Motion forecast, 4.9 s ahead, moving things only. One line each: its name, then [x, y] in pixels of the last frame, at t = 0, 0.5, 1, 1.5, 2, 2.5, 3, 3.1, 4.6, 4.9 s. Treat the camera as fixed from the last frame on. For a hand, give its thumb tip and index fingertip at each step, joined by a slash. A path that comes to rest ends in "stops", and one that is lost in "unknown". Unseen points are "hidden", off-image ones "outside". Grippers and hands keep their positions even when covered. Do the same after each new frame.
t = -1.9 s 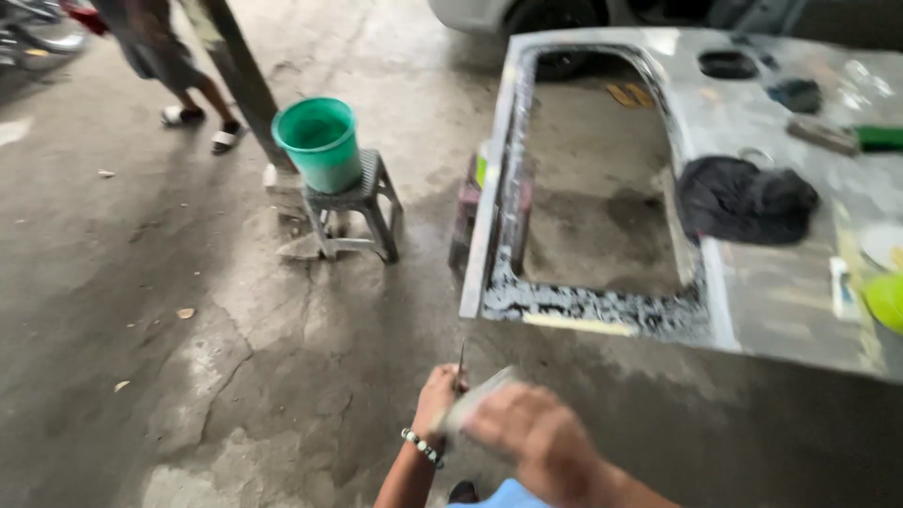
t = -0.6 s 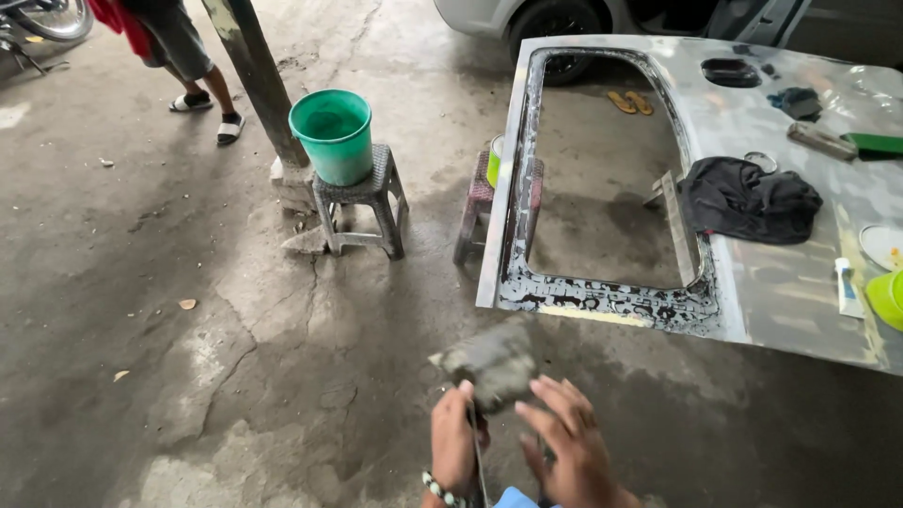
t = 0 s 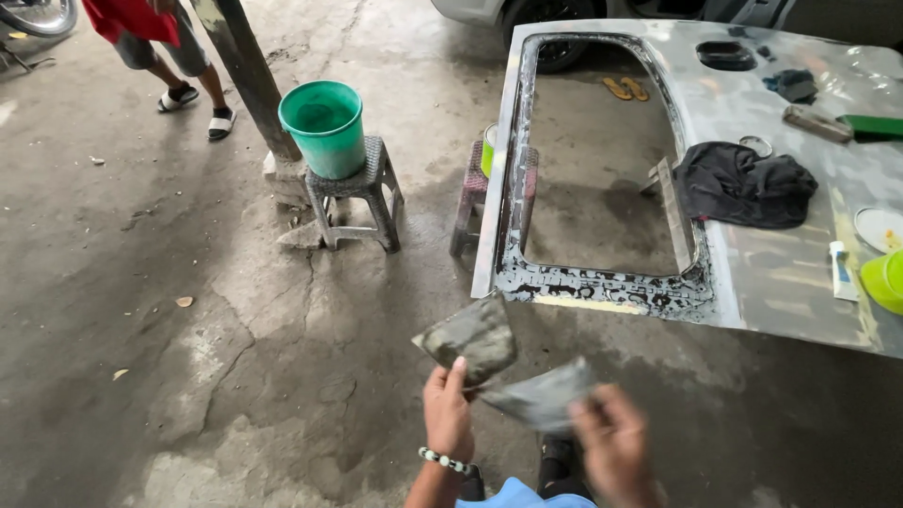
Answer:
dark stained metal putty scraper: [470, 341] [428, 358] [446, 350] [468, 373] [472, 398] [456, 382] [450, 383] [446, 426] [463, 430] [467, 430]
light gray metal putty scraper: [543, 397] [588, 381] [532, 380] [522, 359] [515, 350] [520, 337] [452, 411] [459, 386] [505, 371] [489, 381]
left hand: [458, 362]/[464, 374] [409, 363]/[413, 356] [423, 347]/[430, 346] [446, 358]/[453, 362] [451, 376]/[455, 377] [434, 381]/[433, 366] [472, 408]/[486, 407] [473, 421]/[480, 422] [446, 381]/[510, 394] [438, 387]/[493, 371]
right hand: [576, 409]/[581, 414] [619, 382]/[612, 372] [536, 415]/[511, 386] [520, 396]/[498, 367] [509, 380]/[490, 351] [534, 353]/[518, 325] [469, 449]/[443, 444] [474, 425]/[447, 416] [525, 400]/[503, 373] [513, 411]/[488, 383]

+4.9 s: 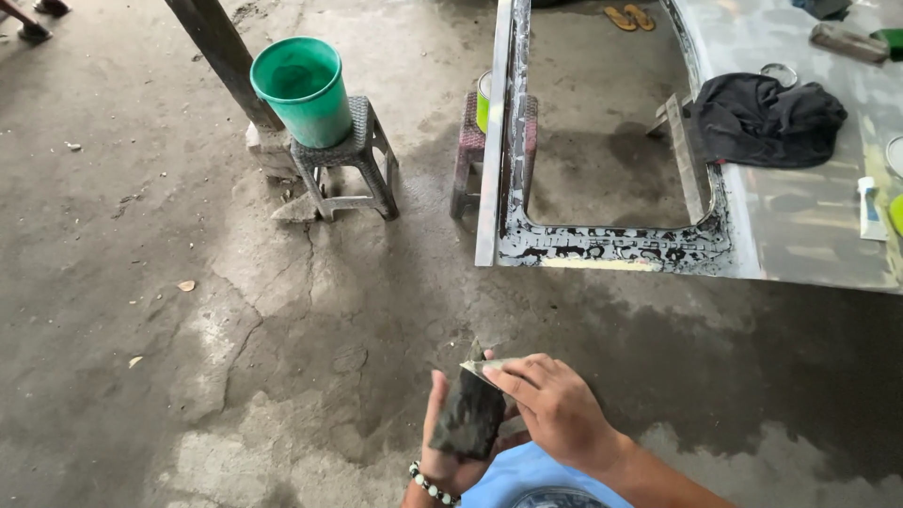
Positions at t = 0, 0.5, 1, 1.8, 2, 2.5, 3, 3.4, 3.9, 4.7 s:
dark stained metal putty scraper: [468, 415] [473, 437] [488, 445] [481, 428] [480, 431] [479, 447] [483, 453] [479, 455] [485, 434] [506, 409]
light gray metal putty scraper: [488, 367] [490, 387] [498, 391] [500, 366] [496, 371] [501, 388] [495, 396] [490, 402] [498, 376] [509, 350]
left hand: [436, 374]/[493, 353] [464, 402]/[490, 356] [475, 417]/[486, 355] [468, 413]/[489, 356] [468, 416]/[488, 357] [468, 421]/[486, 366] [467, 422]/[487, 365] [467, 419]/[488, 372] [470, 419]/[487, 370] [496, 390]/[500, 346]
right hand: [515, 396]/[488, 370] [510, 418]/[484, 388] [518, 415]/[495, 386] [520, 412]/[496, 380] [520, 412]/[494, 383] [519, 414]/[495, 387] [514, 416]/[493, 388] [515, 417]/[490, 387] [515, 412]/[490, 386] [533, 379]/[513, 351]

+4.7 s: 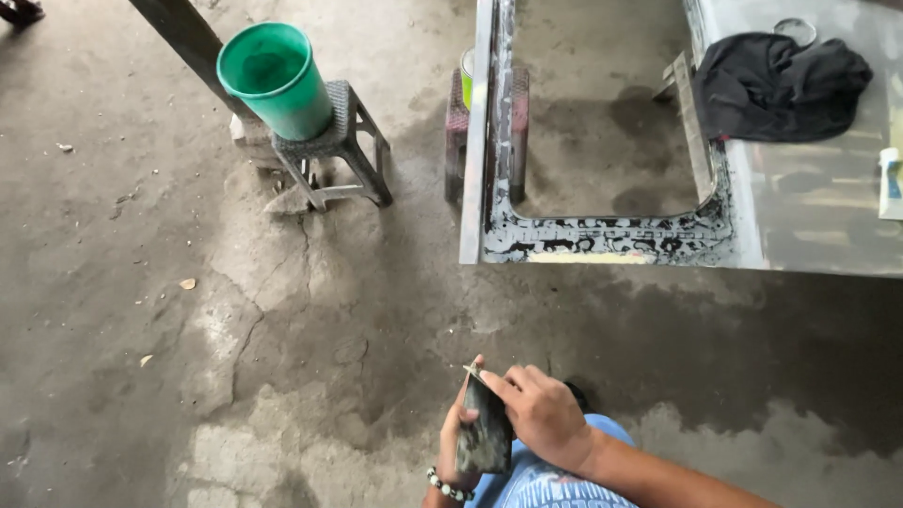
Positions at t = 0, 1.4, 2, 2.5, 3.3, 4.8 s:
dark stained metal putty scraper: [483, 430] [553, 380] [554, 380] [580, 379] [624, 308] [615, 349]
light gray metal putty scraper: [480, 374] [568, 329] [582, 313] [593, 302] [536, 317] [592, 379]
left hand: [471, 413]/[478, 361] [548, 367]/[537, 321] [555, 379]/[546, 329] [585, 326]/[598, 347] [521, 316]/[507, 311] [582, 375]/[570, 311]
right hand: [506, 403]/[483, 376] [600, 359]/[577, 330] [603, 337]/[584, 315] [607, 254]/[591, 262] [632, 318]/[614, 295] [619, 376]/[590, 323]

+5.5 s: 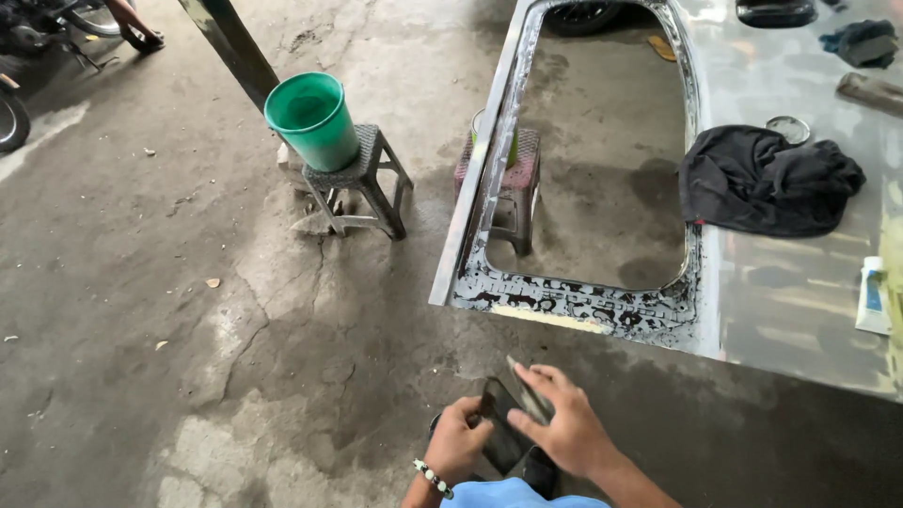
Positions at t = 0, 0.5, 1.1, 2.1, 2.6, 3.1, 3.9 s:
dark stained metal putty scraper: [529, 395] [505, 382] [473, 364] [475, 369] [475, 367] [475, 370] [474, 374]
light gray metal putty scraper: [498, 423] [511, 394] [503, 420] hidden hidden hidden hidden
left hand: [490, 428]/[495, 411] [496, 415]/[491, 419] [477, 374]/[467, 348] [435, 358]/[480, 336] [430, 360]/[485, 338] [451, 365]/[483, 347] [457, 372]/[484, 351]
right hand: [511, 425]/[516, 370] [515, 407]/[527, 377] [506, 443]/[486, 384] [496, 430]/[474, 392] [495, 430]/[473, 387] [491, 420]/[475, 380] [497, 409]/[478, 365]

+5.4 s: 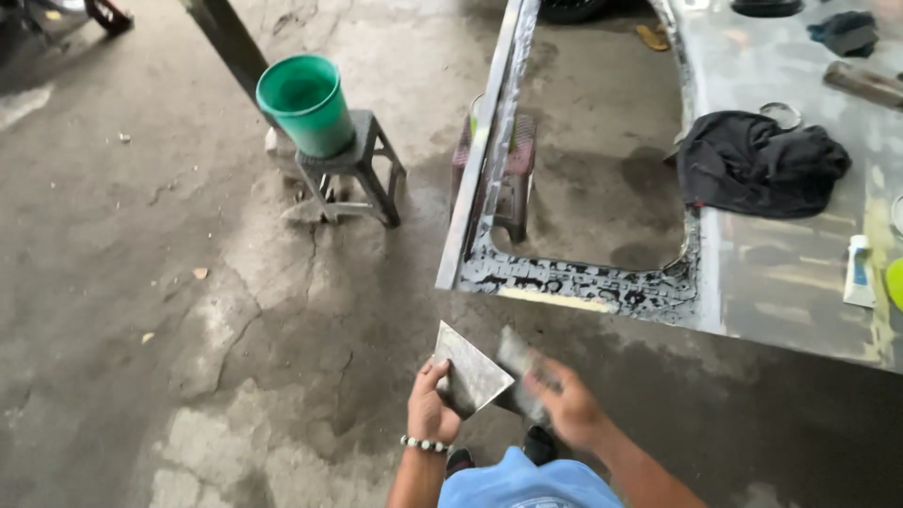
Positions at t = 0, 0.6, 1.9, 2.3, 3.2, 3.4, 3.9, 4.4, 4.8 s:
dark stained metal putty scraper: [470, 373] [432, 451] [419, 450] [414, 461] [416, 438] [429, 434] [453, 414] [492, 429] [488, 419]
light gray metal putty scraper: [522, 374] [427, 430] [397, 490] [428, 443] [418, 419] [425, 418] [517, 364] stops
left hand: [441, 363]/[445, 354] [466, 450]/[486, 426] [435, 434]/[445, 441] [436, 433]/[445, 446] [441, 414]/[453, 439] [445, 402]/[462, 427] [469, 385]/[490, 394] [500, 388]/[501, 400] [498, 381]/[498, 392]
right hand: [525, 376]/[516, 356] [435, 462]/[414, 428] outside/[383, 504] [435, 482]/[411, 447] [431, 452]/[401, 422] [442, 448]/[414, 413] [521, 388]/[505, 348] [565, 358]/[570, 348] [574, 360]/[615, 330]

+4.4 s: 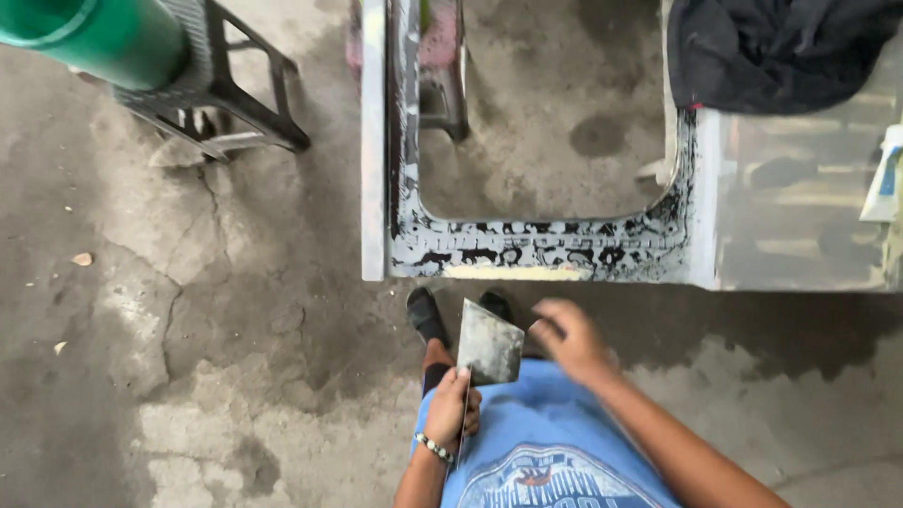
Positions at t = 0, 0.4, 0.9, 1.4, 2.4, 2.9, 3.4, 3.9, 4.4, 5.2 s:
dark stained metal putty scraper: [464, 421] [458, 413] [446, 417] [433, 418] [421, 356] [511, 282] [562, 276] [573, 273] [490, 362] [462, 382]
light gray metal putty scraper: [488, 343] [487, 340] [476, 341] [461, 340] [459, 293] [554, 217] [595, 223] [615, 191] [537, 289] [498, 305]
black cloth rag: [779, 48] [779, 48] [779, 48] [779, 48] [779, 48] [779, 48] [780, 44] outside [752, 328] [660, 261]
left hand: [465, 371]/[468, 383] [463, 364]/[465, 376] [449, 366]/[455, 375] [439, 367]/[444, 376] [431, 322]/[442, 331] [519, 247]/[529, 250] [568, 245]/[578, 254] [586, 230]/[597, 239] [506, 317]/[511, 333] [477, 326]/[508, 341]
right hand: [535, 328]/[539, 307] [543, 311]/[587, 270] [521, 309]/[563, 268] [483, 304]/[515, 259] [533, 270]/[498, 266] [666, 173]/[674, 154] [778, 94]/[800, 76] outside [868, 299]/[852, 274] [613, 268]/[630, 238]

